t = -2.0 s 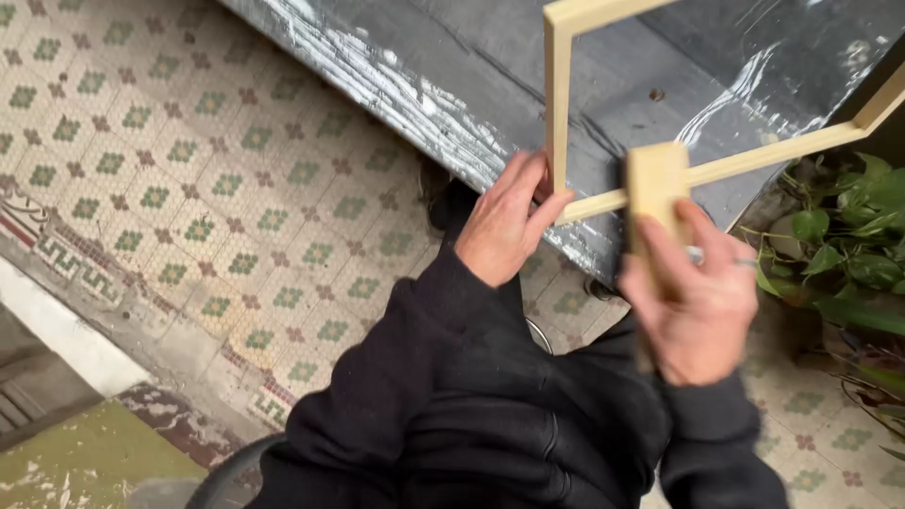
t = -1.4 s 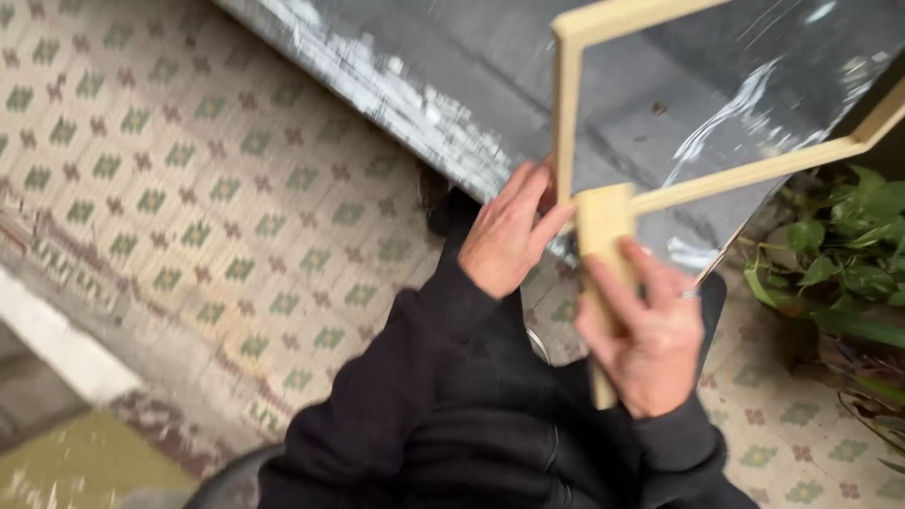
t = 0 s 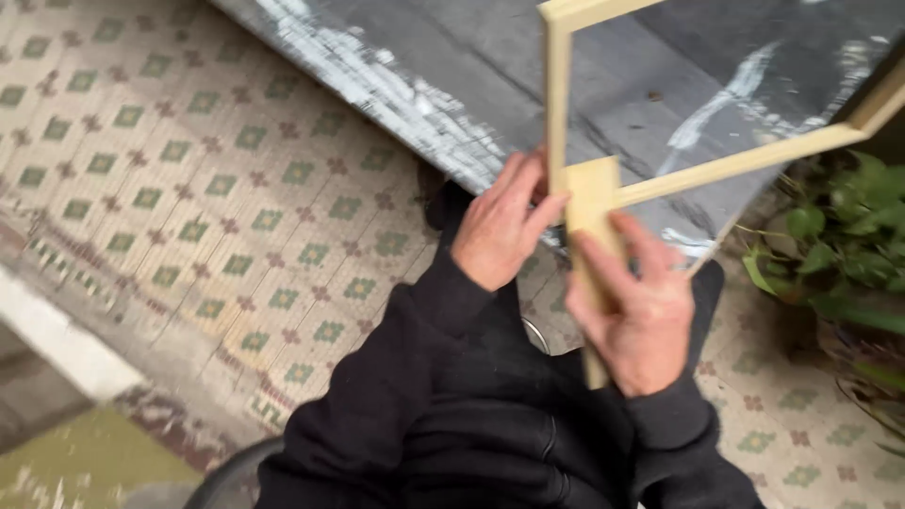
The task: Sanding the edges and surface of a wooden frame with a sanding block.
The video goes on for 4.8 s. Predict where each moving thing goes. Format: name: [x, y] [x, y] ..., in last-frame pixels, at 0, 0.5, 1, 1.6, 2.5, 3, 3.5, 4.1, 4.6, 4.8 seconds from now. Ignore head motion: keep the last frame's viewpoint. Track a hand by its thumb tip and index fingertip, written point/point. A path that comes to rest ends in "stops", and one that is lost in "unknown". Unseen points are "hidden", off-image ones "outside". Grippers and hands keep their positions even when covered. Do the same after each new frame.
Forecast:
rectangular light wooden frame: [721, 78] [726, 81] [702, 70] [708, 71] [717, 60] outside outside [787, 76] [707, 51] [717, 57]
long wooden sanding block: [600, 269] [620, 268] [741, 331] [608, 286] [644, 235] [796, 314] [670, 250] [695, 236] [725, 231] [707, 227]
right hand: [578, 288]/[583, 241] [596, 291]/[603, 242] [717, 341]/[755, 311] [586, 306]/[597, 260] [619, 260]/[641, 206] [764, 318]/[815, 269] [643, 270]/[657, 217] [666, 267]/[686, 212] [690, 260]/[714, 203] [678, 255]/[698, 200]

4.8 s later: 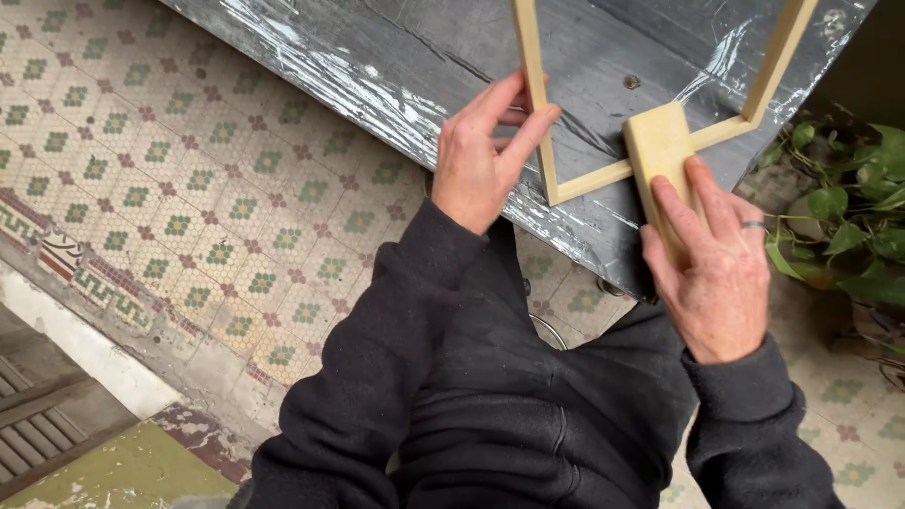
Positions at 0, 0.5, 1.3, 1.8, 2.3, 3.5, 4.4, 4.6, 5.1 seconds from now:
rectangular light wooden frame: [658, 49] [641, 37] [620, 18] [605, 8] [591, 101] [620, 148] [626, 136] [620, 136] [612, 151]
long wooden sanding block: [676, 209] [593, 238] [629, 258] [665, 301] [768, 351] [676, 322] [658, 324] [653, 324] [665, 332]
left hand: [553, 119]/[542, 79] [549, 100]/[534, 54] [539, 122]/[527, 87] [545, 143]/[534, 114] [561, 220]/[550, 224] [613, 290]/[640, 274] [618, 285]/[637, 270] [639, 293]/[671, 268] [644, 307]/[692, 262]
right hand: [654, 239]/[663, 183] [575, 260]/[581, 207] [618, 277]/[642, 224] [653, 309]/[685, 259] [765, 347]/[822, 304] [680, 323]/[710, 289] [663, 328]/[694, 295] [659, 328]/[691, 294] [669, 327]/[703, 292]

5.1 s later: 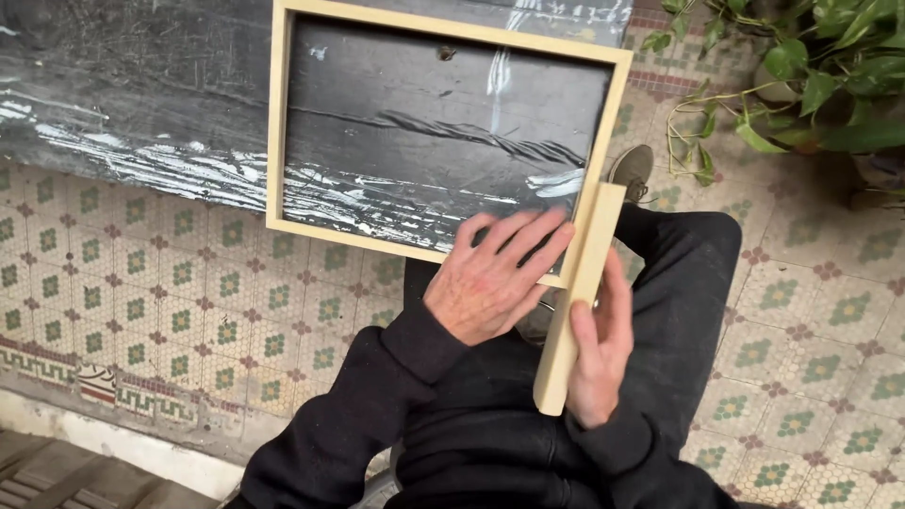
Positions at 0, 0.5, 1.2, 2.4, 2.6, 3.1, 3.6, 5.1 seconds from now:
rectangular light wooden frame: [443, 141] [429, 146] [424, 134] [428, 152] [435, 147] [440, 148] [443, 141] [433, 146]
long wooden sanding block: [578, 297] [597, 190] [587, 201] [602, 172] [603, 190] [626, 60] [634, 42] [586, 260]
left hand: [546, 281]/[566, 223] [533, 287]/[557, 225] [527, 283]/[555, 212] [529, 285]/[563, 212] [535, 283]/[566, 209] [537, 287]/[563, 214] [541, 296]/[556, 218] [539, 289]/[555, 209]
right hand: [577, 293]/[608, 239] [587, 216]/[625, 159] [574, 209]/[615, 146] [606, 164]/[639, 106] [599, 187]/[630, 135] [626, 82]/[661, 16] [632, 46]/outside [584, 249]/[614, 186]

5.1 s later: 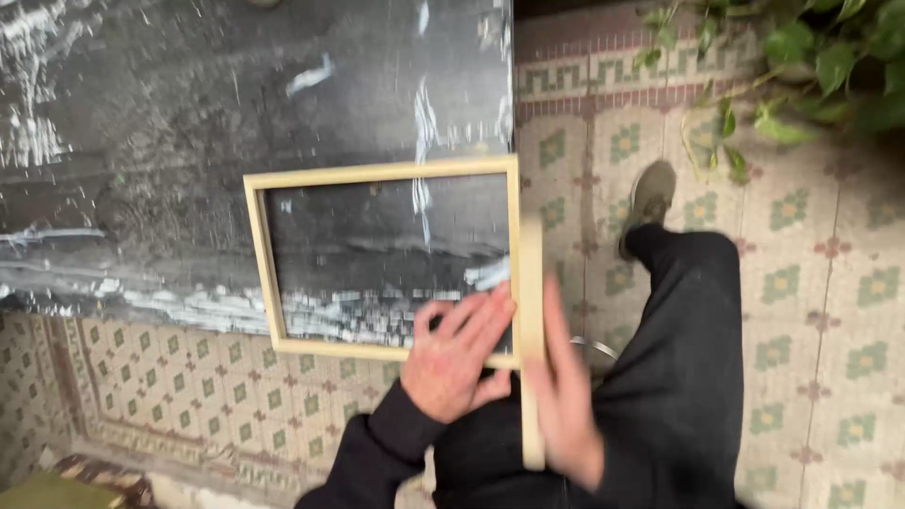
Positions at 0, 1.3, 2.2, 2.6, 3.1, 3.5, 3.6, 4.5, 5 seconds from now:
rectangular light wooden frame: [389, 262] [397, 256] [395, 251] [393, 251] [389, 255] [392, 253] [395, 253] stops
long wooden sanding block: [532, 342] [536, 345] [537, 248] [529, 245] [522, 369] [539, 307] [539, 349] [536, 278] [532, 209]
left hand: [511, 364]/[506, 292] [507, 362]/[508, 292] [506, 362]/[507, 304] [509, 369]/[510, 308] [511, 367]/[502, 304] [510, 361]/[511, 297] [517, 360]/[514, 296] [510, 346]/[508, 284] [510, 354]/[509, 289]
right hand: [530, 331]/[549, 267] [531, 337]/[548, 276] [530, 259]/[555, 203] [526, 286]/[558, 222] [522, 365]/[547, 307] [535, 314]/[555, 259] [537, 345]/[560, 290] [530, 299]/[553, 234] [530, 231]/[552, 176]

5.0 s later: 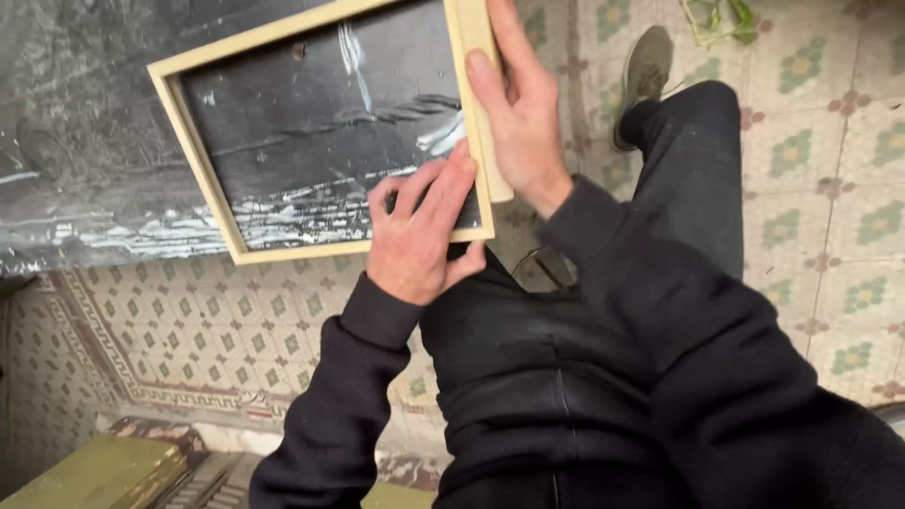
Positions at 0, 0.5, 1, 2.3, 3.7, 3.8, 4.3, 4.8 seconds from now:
rectangular light wooden frame: [332, 134] [340, 139] [344, 132] [333, 131] [337, 154] [340, 148] [345, 146] [332, 137]
long wooden sanding block: [484, 64] [496, 158] [508, 258] [489, 78] [489, 89] [494, 202] [490, 90] outside
right hand: [484, 92]/[504, 18] [494, 187]/[512, 107] [507, 277]/[518, 215] [479, 70]/outside [479, 104]/[504, 28] [485, 193]/[509, 123] [478, 114]/[506, 27] outside

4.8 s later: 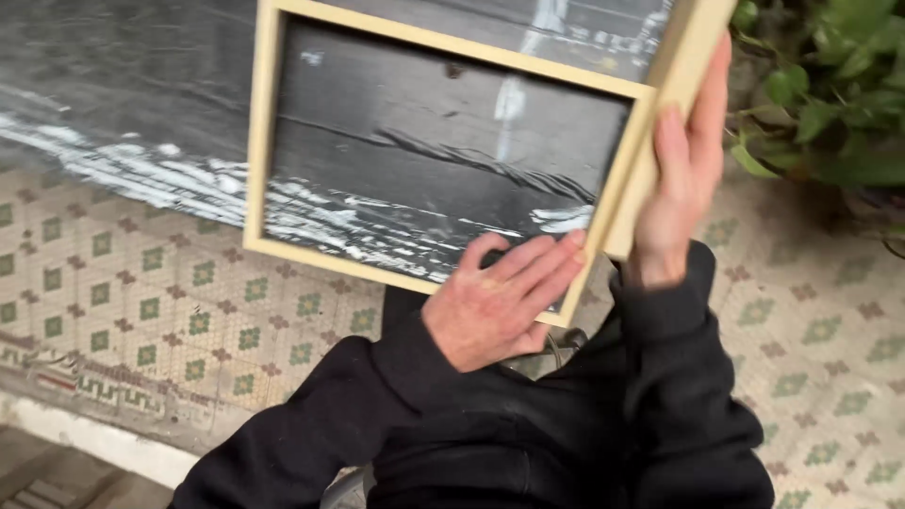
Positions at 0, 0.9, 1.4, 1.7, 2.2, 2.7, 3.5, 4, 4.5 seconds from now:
rectangular light wooden frame: [436, 156] [440, 180] [436, 177] [437, 169] [443, 173] [440, 171] [443, 172] [428, 175] [432, 177]
long wooden sanding block: [670, 106] [635, 227] [581, 326] [644, 202] [602, 307] [647, 173] [661, 177] [639, 175] [734, 90]
right hand: [668, 108]/[717, 45] [624, 233]/[681, 169] [582, 300]/[632, 241] [631, 221]/[687, 155] [595, 296]/[656, 238] [639, 184]/[692, 127] [656, 202]/[713, 144] [623, 197]/[676, 126] [740, 75]/[778, 23]

